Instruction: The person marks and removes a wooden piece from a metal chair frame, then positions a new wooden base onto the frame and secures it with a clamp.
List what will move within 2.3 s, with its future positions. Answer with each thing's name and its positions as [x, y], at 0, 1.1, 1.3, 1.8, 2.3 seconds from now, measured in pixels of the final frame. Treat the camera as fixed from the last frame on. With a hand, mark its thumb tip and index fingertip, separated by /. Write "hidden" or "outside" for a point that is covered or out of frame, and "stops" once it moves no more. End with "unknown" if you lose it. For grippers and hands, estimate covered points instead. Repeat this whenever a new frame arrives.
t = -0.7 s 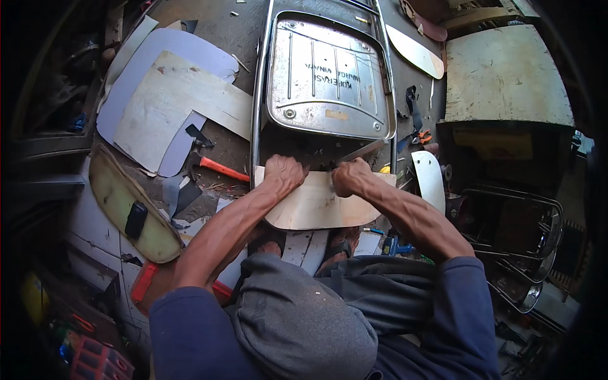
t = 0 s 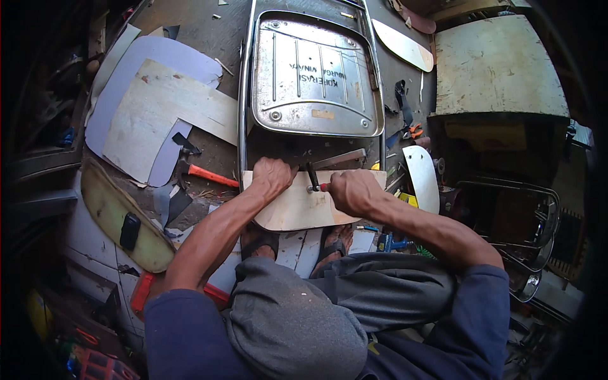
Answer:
metal clamp with red handle: [317, 182] [324, 177] [331, 174] [331, 174] [339, 172]
curved light plywood board: [309, 204] [300, 198] [304, 192] [310, 193] [324, 190]
metal folding chair frame: [315, 84] [315, 84] [315, 84] [315, 84] [302, 83]
left hand: [295, 169]/[283, 175] [290, 168]/[270, 174] [286, 167]/[265, 171] [260, 176]/[257, 169] [269, 182]/[262, 177]
right hand: [331, 186]/[340, 188] [329, 192]/[339, 182] [348, 214]/[352, 190] [354, 228]/[352, 223] [366, 193]/[361, 194]

